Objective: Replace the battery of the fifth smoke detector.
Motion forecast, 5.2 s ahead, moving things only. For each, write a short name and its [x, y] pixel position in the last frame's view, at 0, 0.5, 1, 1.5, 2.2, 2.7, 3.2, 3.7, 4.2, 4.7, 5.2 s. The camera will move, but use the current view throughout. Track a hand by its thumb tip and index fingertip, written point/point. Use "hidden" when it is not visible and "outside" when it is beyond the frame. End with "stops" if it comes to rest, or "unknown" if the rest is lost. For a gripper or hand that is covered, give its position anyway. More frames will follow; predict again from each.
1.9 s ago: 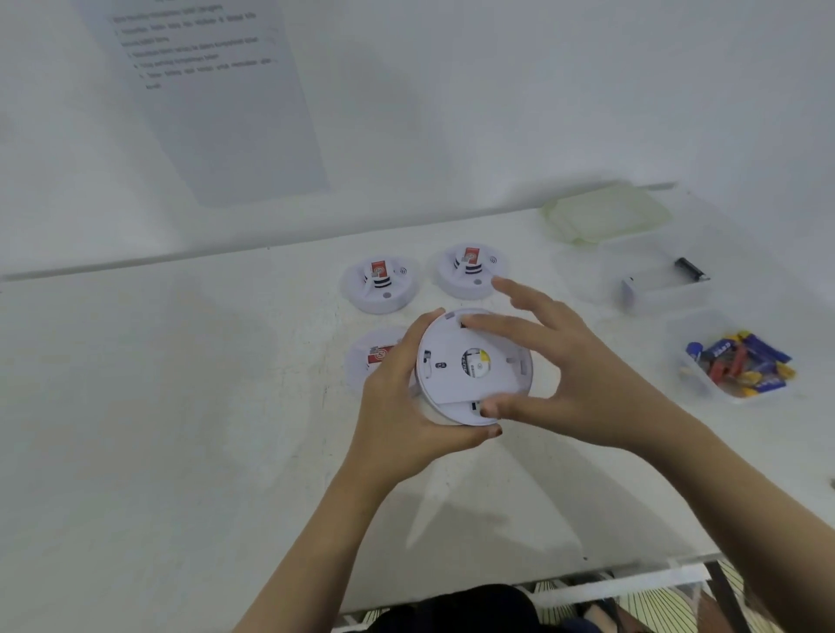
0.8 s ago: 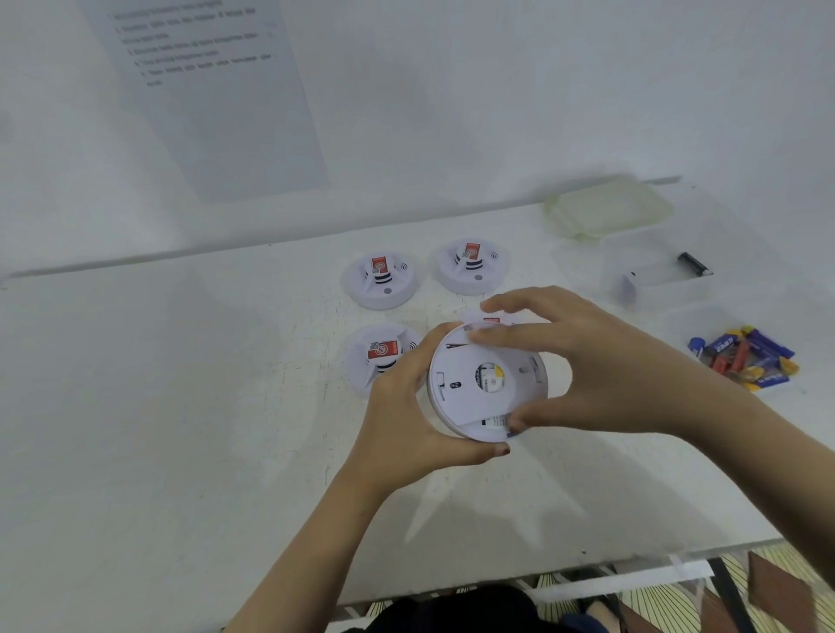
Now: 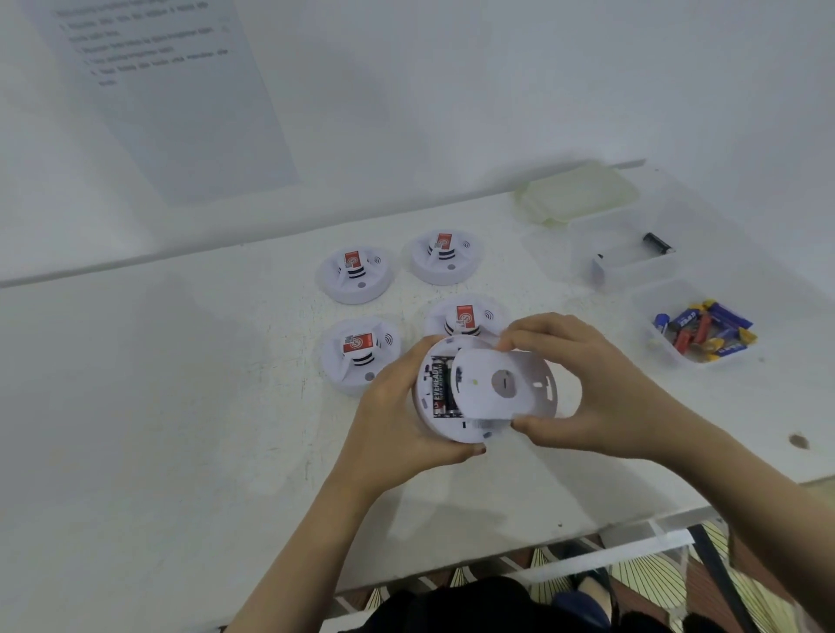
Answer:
round white smoke detector: [463, 389] [455, 379] [505, 370] [578, 335] [659, 289] [677, 256] [658, 251] [687, 256] [706, 260] [691, 259] [671, 253]
white mounting plate: [504, 384] [554, 414] [554, 430] stops
black Eveready battery: [447, 388] [439, 377] [486, 369] [546, 342] [621, 296] [656, 257] [712, 306] [707, 330] stops
black Eveready battery: [437, 388] [425, 379] [471, 371] [534, 344] [608, 300] [616, 271] [599, 266] [628, 268] [645, 272] [649, 273] [685, 249]
left hand: [487, 447]/[459, 338] [484, 439]/[439, 331] [527, 427]/[480, 312] [615, 387]/[548, 284] [697, 325]/[624, 240] [701, 295]/[653, 215] [694, 288]/[618, 214] [715, 291]/[659, 216] [738, 296]/[682, 214] [719, 290]/[670, 219] [706, 290]/[637, 215]
right hand: [513, 421]/[493, 350] [562, 441]/[538, 382] [520, 389]/[495, 334] [582, 331]/[562, 305] [671, 279]/[661, 256] [705, 252]/[692, 211] [742, 286]/[753, 279] [720, 263]/[682, 207] [696, 262]/[685, 221] [710, 254]/[673, 237] [757, 225]/[732, 214]

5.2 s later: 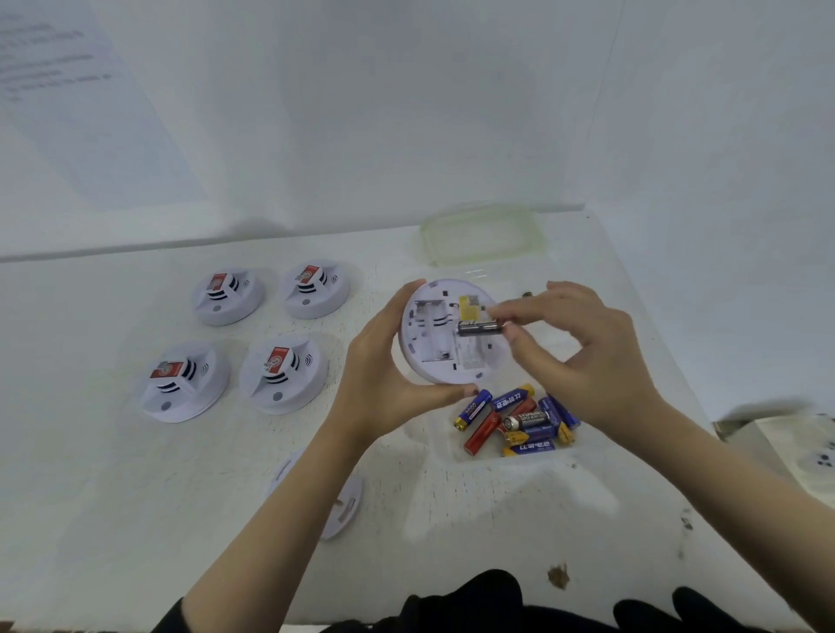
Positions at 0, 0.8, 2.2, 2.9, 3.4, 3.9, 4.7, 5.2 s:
round white smoke detector: [453, 333] [465, 330] [437, 297] [446, 305] [453, 309] [465, 313] [466, 317] [465, 305]
black Eveready battery: [480, 329] [500, 399] stops
black and silver battery: [532, 307] [532, 307] hidden [519, 281] [465, 291] [453, 310] [456, 318] [457, 309]
left hand: [475, 383]/[431, 284] [480, 395]/[442, 280] [462, 348]/[421, 249] [474, 360]/[431, 257] [477, 368]/[436, 260] [489, 363]/[455, 260] [490, 361]/[450, 266] [495, 346]/[452, 250]
right hand: [508, 322]/[487, 304] [504, 318]/[494, 296] [519, 293]/[513, 294] [518, 276]/[504, 265] [458, 286]/[472, 267] [448, 299]/[442, 276] [451, 307]/[446, 293] [455, 297]/[447, 289]

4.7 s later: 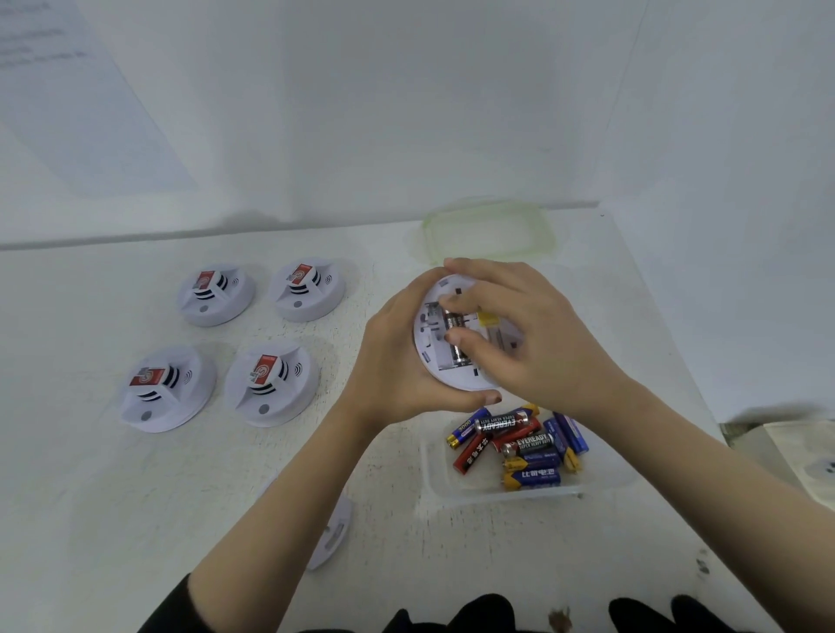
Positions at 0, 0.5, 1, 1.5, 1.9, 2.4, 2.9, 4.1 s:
round white smoke detector: [467, 333] [466, 322] [392, 317] [383, 323] [400, 322] [444, 326] [448, 331] [439, 360]
black and silver battery: [457, 335] [457, 324] [377, 320] [370, 327] [387, 326] hidden hidden [424, 359]
blue and red battery: hidden hidden [459, 324] [457, 316] [491, 295] [421, 325] [418, 337] [406, 369]
left hand: [492, 382]/[451, 275] [498, 370]/[454, 259] [426, 365]/[374, 270] [418, 365]/[366, 278] [435, 368]/[385, 274] [469, 375]/[428, 281] [471, 372]/[438, 287] [468, 420]/[419, 300]
right hand: [451, 326]/[445, 308] [455, 315]/[447, 304] [486, 309]/[466, 305] [463, 322]/[471, 316] [490, 289]/[485, 276] [430, 328]/[422, 317] [427, 358]/[424, 346] [409, 386]/[437, 284]

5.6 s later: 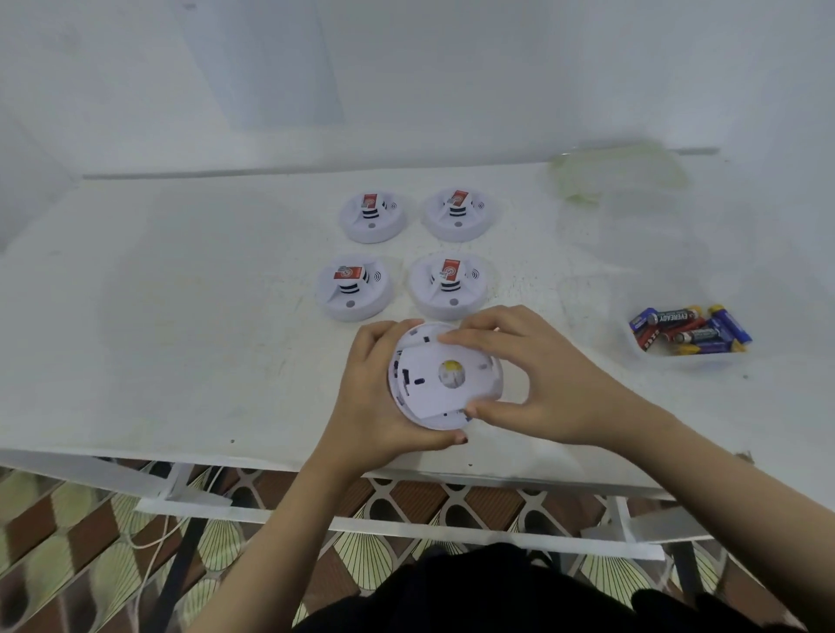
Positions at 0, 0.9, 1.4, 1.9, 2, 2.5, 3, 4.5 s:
round white smoke detector: [445, 376] [431, 367] [426, 363] [429, 364] [430, 362] [423, 337] [433, 318] [432, 310]
white mounting plate: [451, 375] [431, 367] [427, 360] [428, 361] [429, 359] [432, 335] hidden hidden
left hand: [472, 430]/[437, 321] [460, 424]/[426, 310] [456, 418]/[425, 298] [460, 417]/[423, 308] [461, 414]/[423, 306] [451, 388]/[395, 276] [451, 369]/[411, 269] [448, 377]/[422, 270]
right hand: [463, 403]/[439, 336] [437, 394]/[418, 327] [427, 394]/[415, 325] [422, 396]/[421, 325] [421, 394]/[424, 323] [396, 384]/[423, 302] [462, 320]/[440, 286] [427, 341]/[440, 261]

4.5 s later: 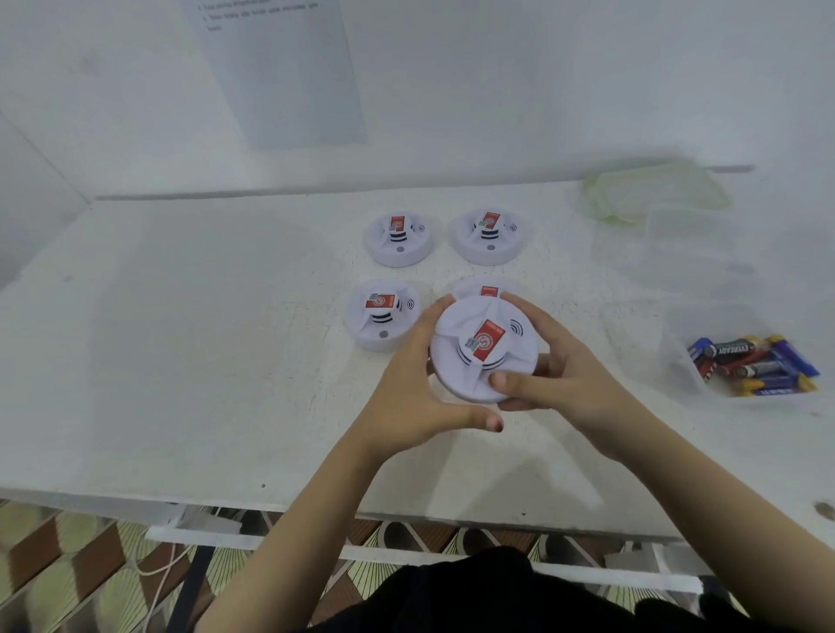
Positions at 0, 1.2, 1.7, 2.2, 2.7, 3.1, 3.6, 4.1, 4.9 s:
round white smoke detector: [484, 348] [475, 364] [471, 369] [467, 378] [465, 384] [463, 394] [460, 399] stops
left hand: [502, 420]/[471, 304] [494, 420]/[453, 315] [486, 426]/[449, 322] [477, 435]/[452, 336] [468, 445]/[449, 346] [472, 459]/[446, 351] [467, 467]/[439, 353] [463, 466]/[434, 357] [461, 462]/[432, 356]
right hand: [483, 384]/[491, 295] [481, 411]/[496, 330] [474, 417]/[489, 337] [467, 427]/[485, 347] [481, 410]/[484, 355] [480, 423]/[481, 369] [474, 431]/[475, 374] stops

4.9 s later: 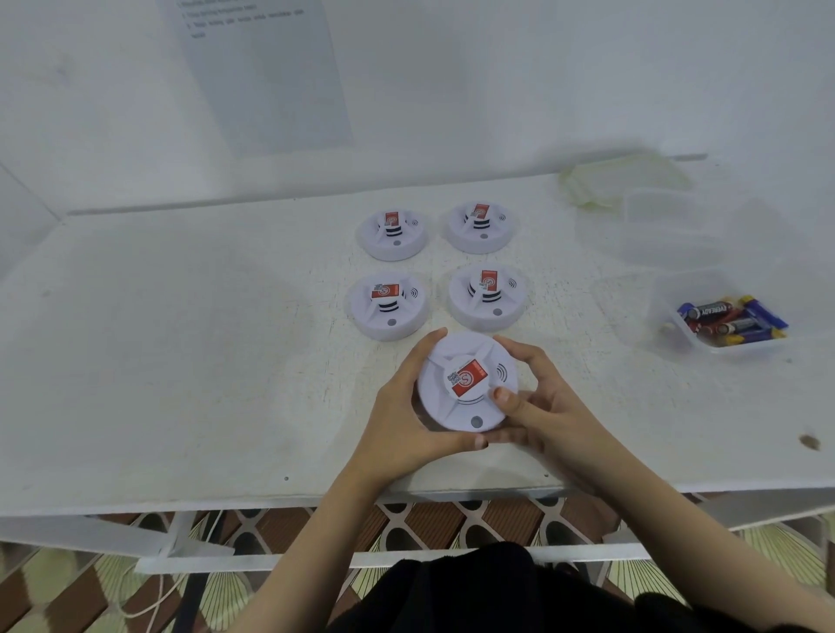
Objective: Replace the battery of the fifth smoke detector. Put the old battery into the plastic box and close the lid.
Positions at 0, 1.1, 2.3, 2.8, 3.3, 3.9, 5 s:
round white smoke detector: [467, 381] [455, 367] [318, 260] [310, 251] stops
empty clear plastic box: [663, 223] [663, 223] [663, 223] [663, 223] [663, 223] [697, 229] [638, 170]
left hand: [483, 431]/[444, 335] [472, 413]/[433, 319] [317, 264]/[307, 230] [324, 232]/[301, 197] [557, 270]/[568, 252] [628, 240]/[631, 231] [583, 178]/[557, 168]
right hand: [491, 397]/[484, 348] [474, 373]/[472, 327] [323, 268]/[331, 224] [362, 239]/[358, 216] [649, 224]/[641, 216] [778, 226]/[766, 220] [706, 149]/[700, 143]

